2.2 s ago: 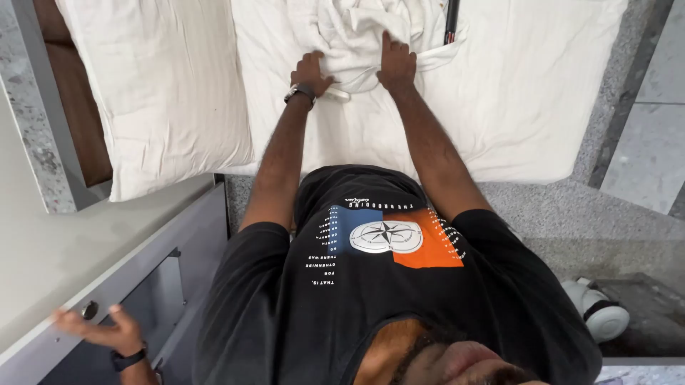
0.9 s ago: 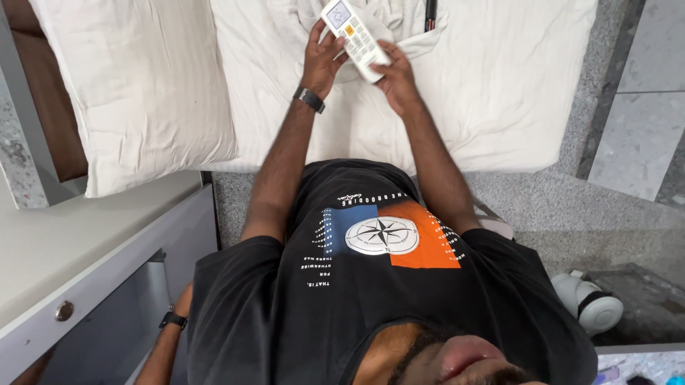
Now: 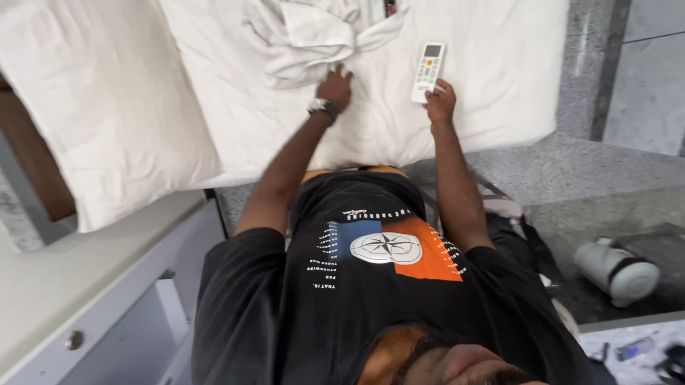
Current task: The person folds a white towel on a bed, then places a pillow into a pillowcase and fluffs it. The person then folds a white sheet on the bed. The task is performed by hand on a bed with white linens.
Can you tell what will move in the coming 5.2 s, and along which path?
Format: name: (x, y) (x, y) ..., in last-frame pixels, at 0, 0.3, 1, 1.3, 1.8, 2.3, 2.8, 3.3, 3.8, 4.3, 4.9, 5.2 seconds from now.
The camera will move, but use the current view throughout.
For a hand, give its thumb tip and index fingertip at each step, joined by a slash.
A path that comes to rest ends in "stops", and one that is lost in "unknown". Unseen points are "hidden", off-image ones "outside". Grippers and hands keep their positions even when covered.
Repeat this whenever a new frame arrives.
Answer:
white towel: (310, 37) (296, 35) (290, 77) (276, 64) (203, 95) (196, 129) (143, 216) (79, 285) (144, 239) (127, 245) (124, 249) (165, 216)
white remote with orange button: (428, 73) (456, 57) (441, 90) stops
black remote with red markings: (390, 6) (390, 6) outside (364, 15) (364, 28) (375, 67) stops
left hand: (350, 83)/(351, 72) (298, 71)/(303, 35) (308, 152)/(305, 142) (297, 160)/(299, 151) (286, 120)/(264, 102) (256, 85)/(261, 75) (299, 90)/(306, 94) (282, 55)/(287, 51) (303, 74)/(297, 73) (294, 78)/(263, 38) (263, 34)/(264, 28) (278, 42)/(258, 37)
right hand: (425, 93)/(434, 80) (456, 74)/(471, 61) (372, 10)/outside (364, 23)/(374, 24) (386, 38)/(389, 38) (361, 79)/(365, 81) (321, 57)/(311, 36) (319, 101)/(304, 89) (320, 51)/(319, 61) (329, 81)/(312, 50) (301, 97)/(314, 22) (332, 50)/(321, 33)

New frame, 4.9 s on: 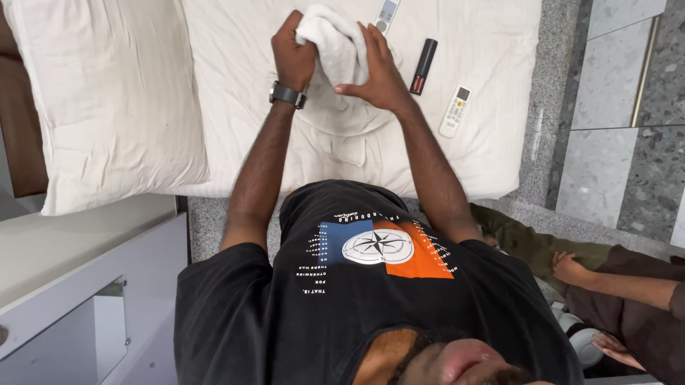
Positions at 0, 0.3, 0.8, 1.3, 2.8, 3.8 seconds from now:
white towel: (337, 64) (342, 68) (352, 73) (377, 89) (353, 75) (339, 97)
left hand: (313, 29)/(316, 23) (329, 35)/(312, 27) (324, 55)/(309, 36) (343, 89)/(343, 58) (282, 19)/(275, 14) (281, 57)/(268, 71)
right hand: (336, 91)/(363, 24) (372, 52)/(366, 35) (383, 64)/(366, 39) (401, 62)/(390, 27) (413, 13)/(426, 19) (376, 88)/(395, 89)

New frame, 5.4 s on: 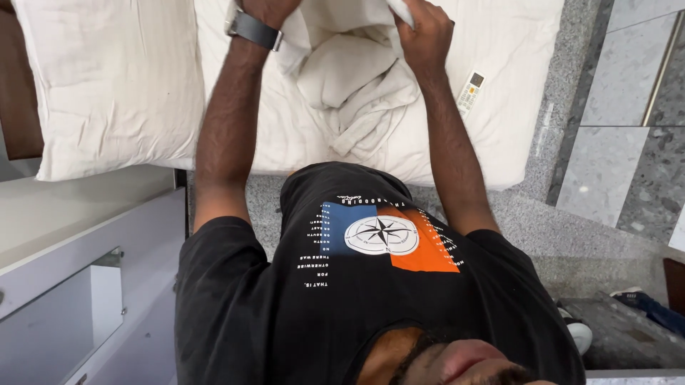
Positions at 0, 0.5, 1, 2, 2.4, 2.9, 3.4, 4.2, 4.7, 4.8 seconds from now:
white towel: (353, 64) (360, 61) (355, 59) (351, 59) (354, 47) (373, 30) (379, 34) (385, 51) (393, 45) (391, 45)
right hand: (395, 9)/outside (408, 40)/(420, 30) (400, 59)/(410, 40) (397, 75)/(404, 48) (404, 53)/(409, 37) outside (443, 0)/outside outside outside outside

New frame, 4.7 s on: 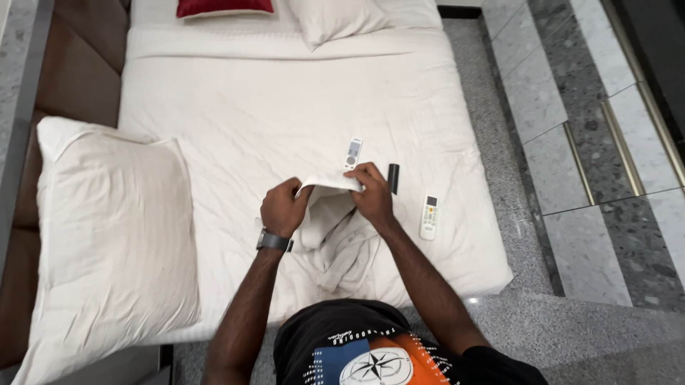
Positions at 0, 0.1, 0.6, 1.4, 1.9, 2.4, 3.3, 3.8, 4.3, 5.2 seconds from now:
white towel: (335, 227) (333, 227) (336, 229) (329, 227) (326, 235) (326, 237) (320, 217) (326, 175) (313, 165) (313, 186)
left hand: (311, 184)/(301, 195) (314, 185)/(303, 199) (317, 185)/(306, 198) (299, 197)/(296, 208) (301, 202)/(296, 215) (297, 203)/(297, 210) (259, 187)/(260, 200) (163, 104)/(166, 114) (81, 104)/(71, 109) (243, 133)/(243, 134)
right hand: (353, 187)/(347, 172) (356, 189)/(348, 175) (355, 189)/(349, 178) (349, 205)/(345, 189) (344, 209)/(341, 195) (347, 212)/(342, 199) (358, 203)/(357, 192) (415, 152)/(412, 135) (436, 121)/(434, 107) (418, 147)/(414, 137)

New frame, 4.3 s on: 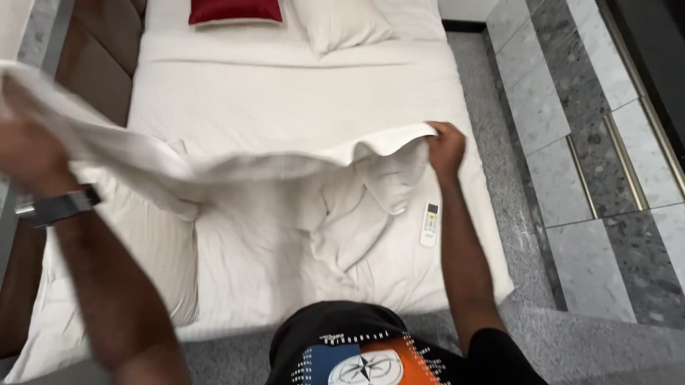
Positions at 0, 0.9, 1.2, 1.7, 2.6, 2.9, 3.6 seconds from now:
white towel: (300, 176) (297, 197) (295, 209) (266, 226) (259, 236) (258, 239) (289, 255)
left hand: (69, 106)/(58, 111) (223, 139)/(223, 141) (247, 155)/(229, 149) (296, 239)/(286, 242) (296, 251)/(304, 271) (297, 253)/(302, 275) (210, 246)/(211, 250)
right hand: (427, 137)/(425, 123) (408, 162)/(404, 152) (394, 183)/(394, 177) (335, 250)/(339, 244) (304, 289)/(305, 264) (307, 289)/(304, 268) (367, 285)/(362, 290)

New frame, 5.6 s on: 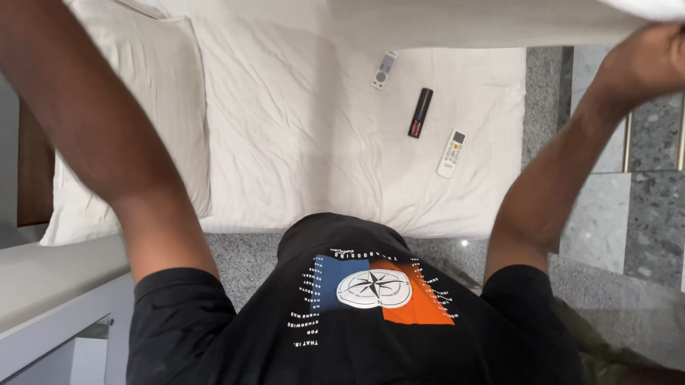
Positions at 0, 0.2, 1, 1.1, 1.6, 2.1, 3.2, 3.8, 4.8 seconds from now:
white towel: (482, 21) (325, 25) (292, 97) (292, 94) (290, 85) (284, 80) (270, 80) (265, 98) (197, 157)
right hand: (663, 16)/(668, 5) (550, 75)/(533, 69) (380, 174)/(373, 172) (386, 170)/(378, 167) (397, 154)/(388, 152) (343, 167)/(333, 168) (310, 151)/(311, 143) (314, 138)/(309, 127) (360, 87)/(363, 77)

